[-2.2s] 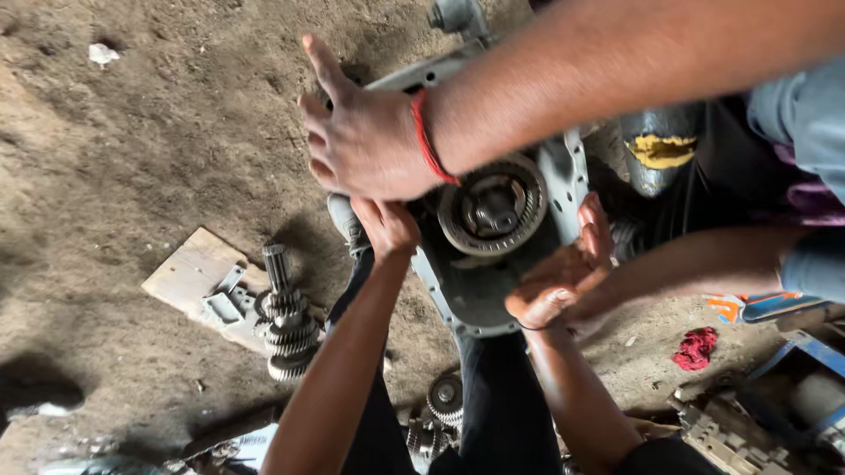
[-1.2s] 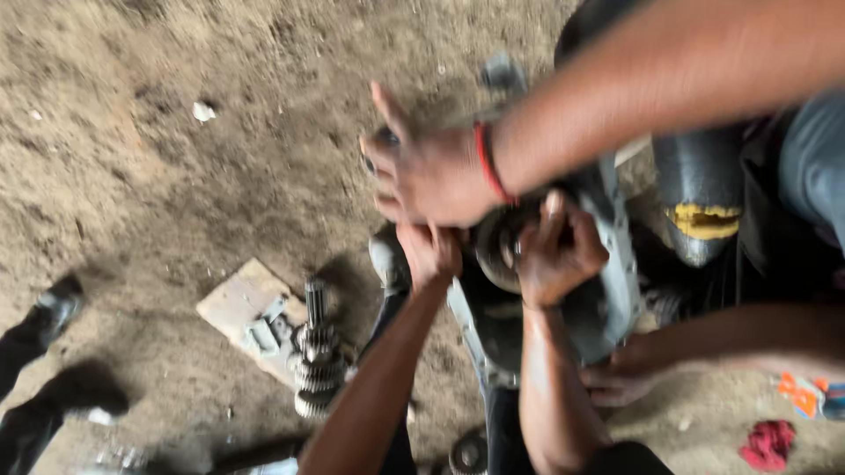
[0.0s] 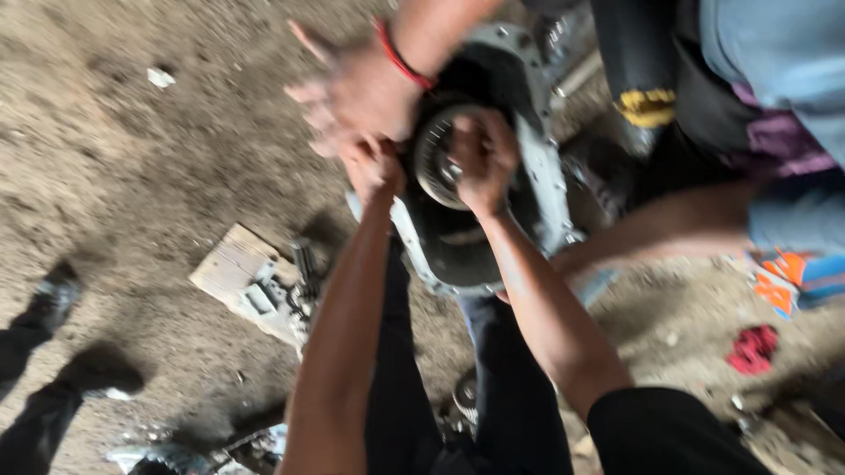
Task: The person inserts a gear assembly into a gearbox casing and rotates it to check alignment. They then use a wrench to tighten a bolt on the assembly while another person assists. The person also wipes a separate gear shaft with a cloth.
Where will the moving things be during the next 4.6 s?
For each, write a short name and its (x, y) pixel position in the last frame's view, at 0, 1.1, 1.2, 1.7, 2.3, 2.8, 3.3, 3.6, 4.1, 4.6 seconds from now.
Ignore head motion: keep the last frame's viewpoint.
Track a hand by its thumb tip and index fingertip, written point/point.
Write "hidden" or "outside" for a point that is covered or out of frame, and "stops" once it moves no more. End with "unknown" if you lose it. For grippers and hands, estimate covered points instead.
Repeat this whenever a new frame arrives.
steel ring wrench: hidden hidden hidden hidden (529, 329) (378, 387) (384, 316) (365, 366) (463, 407) (498, 372)
steel ring wrench: hidden hidden hidden hidden (565, 349) (588, 432) (560, 343) (595, 376) outside (577, 435)
left hand: (373, 122)/(367, 121) (403, 147)/(387, 134) (440, 200)/(429, 184) (525, 283)/(528, 268) (520, 353)/(506, 351) (339, 439)/(323, 438) (355, 375)/(346, 375) (347, 424)/(335, 420) (441, 447)/(425, 443) (484, 402)/(469, 398)
right hand: (459, 122)/(458, 131) (524, 368)/(519, 377) (521, 344)/(517, 349) (494, 280)/(492, 280) (538, 363)/(531, 372) (599, 443)/(613, 440) (604, 354)/(617, 345) (623, 398)/(632, 391) outside (560, 451)/(555, 450)

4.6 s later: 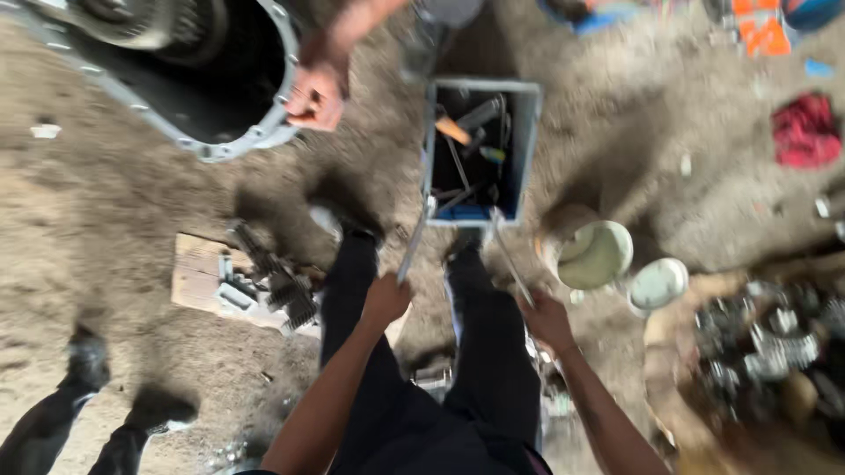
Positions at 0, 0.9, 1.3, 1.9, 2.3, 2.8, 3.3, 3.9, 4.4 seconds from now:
steel ring wrench: (415, 244) (114, 176) (209, 327) (138, 207) (134, 162) (136, 108) (160, 18) (114, 6) (112, 42)
steel ring wrench: (512, 267) (262, 145) (271, 200) outside outside hidden hidden hidden hidden
left hand: (409, 278)/(397, 283) (12, 286)/(17, 282) (171, 398)/(178, 399) (23, 313)/(50, 320) outside/(16, 274) outside outside outside outside
right hand: (520, 299)/(523, 303) (365, 142)/(387, 119) (398, 200)/(427, 191) outside outside outside (464, 37)/(476, 32) outside outside

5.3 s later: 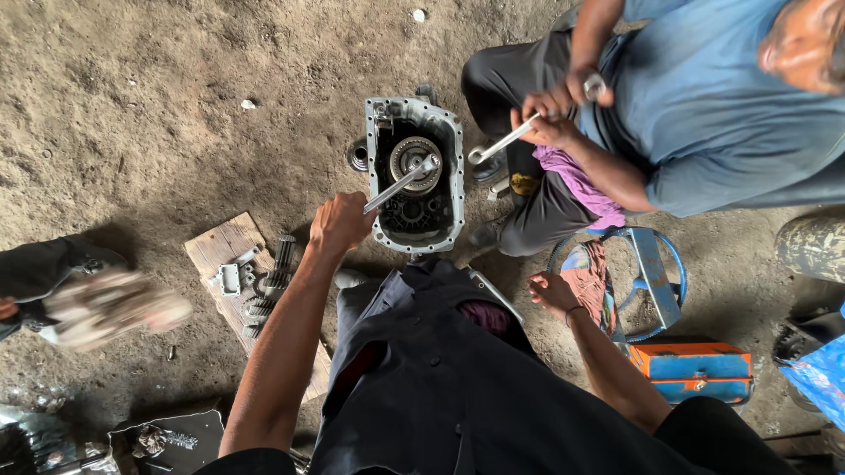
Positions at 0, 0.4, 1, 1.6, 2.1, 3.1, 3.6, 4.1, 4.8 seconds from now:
steel ring wrench: (395, 189) (388, 189) (395, 178) (386, 171) (407, 83) stops
stepped steel gear shaft: (269, 290) (269, 290) (269, 290) (269, 290) (269, 290) (269, 290) (264, 304) (264, 306) (279, 339)
left hand: (377, 214)/(360, 217) (368, 215)/(352, 217) (372, 203)/(355, 205) (366, 189)/(349, 182) (293, 337)/(291, 341) outside unknown
right hand: (530, 282)/(530, 279) (532, 278)/(532, 276) (529, 278)/(530, 277) (526, 281)/(527, 282) (506, 286)/(506, 280) (279, 348)/(287, 338) (262, 324)/(258, 312) (261, 323)/(256, 311) (263, 350)/(266, 338)

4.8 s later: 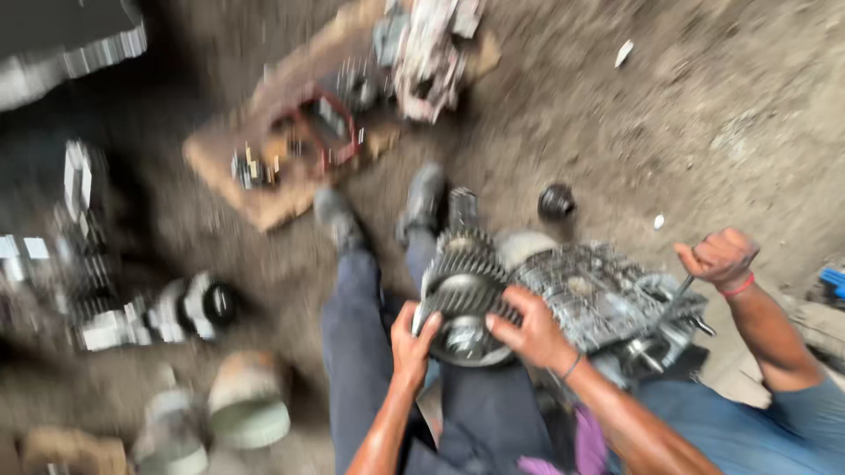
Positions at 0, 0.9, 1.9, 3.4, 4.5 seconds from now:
stepped steel gear shaft: (466, 290) (390, 242) (405, 202) (398, 184) (397, 188)
stained white and pink cloth: (433, 55) (433, 55) (433, 55) (408, 68) (402, 94)
left hand: (439, 310)/(434, 309) (397, 264)/(375, 256) (425, 233)/(415, 217) stops
right hand: (490, 317)/(498, 306) (456, 248)/(437, 247) (458, 236)/(444, 240) (408, 115)/(408, 106) (400, 120)/(394, 113)

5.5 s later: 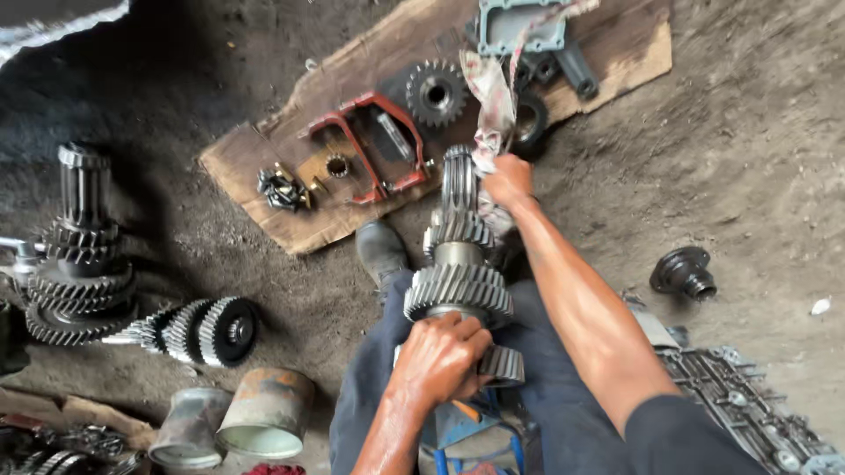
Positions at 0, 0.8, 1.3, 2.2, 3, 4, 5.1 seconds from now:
stained white and pink cloth: (494, 119) (494, 103) (498, 90) (507, 103) (513, 109) (484, 95) outside
right hand: (486, 156)/(489, 153) (480, 158)/(468, 146) (478, 150)/(475, 135) (480, 161)/(483, 156) (467, 129)/(476, 124) (466, 140)/(470, 138) (662, 31)/(719, 8)

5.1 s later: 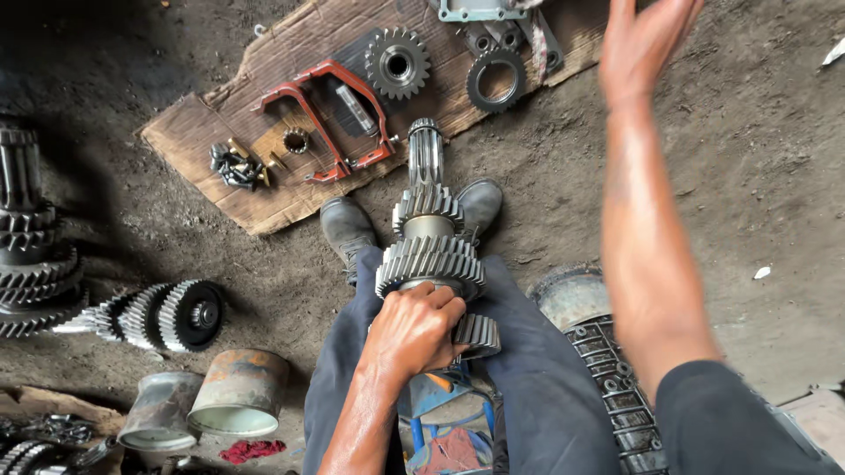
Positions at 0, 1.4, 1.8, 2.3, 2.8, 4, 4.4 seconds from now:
stepped steel gear shaft: (429, 253) (485, 295) (533, 396) outside outside outside outside
left hand: (460, 349)/(450, 317) (492, 309)/(454, 272) (519, 393)/(499, 356) outside outside outside outside
right hand: (620, 7)/outside (505, 311)/(492, 302) (574, 436)/(545, 391) outside outside outside outside

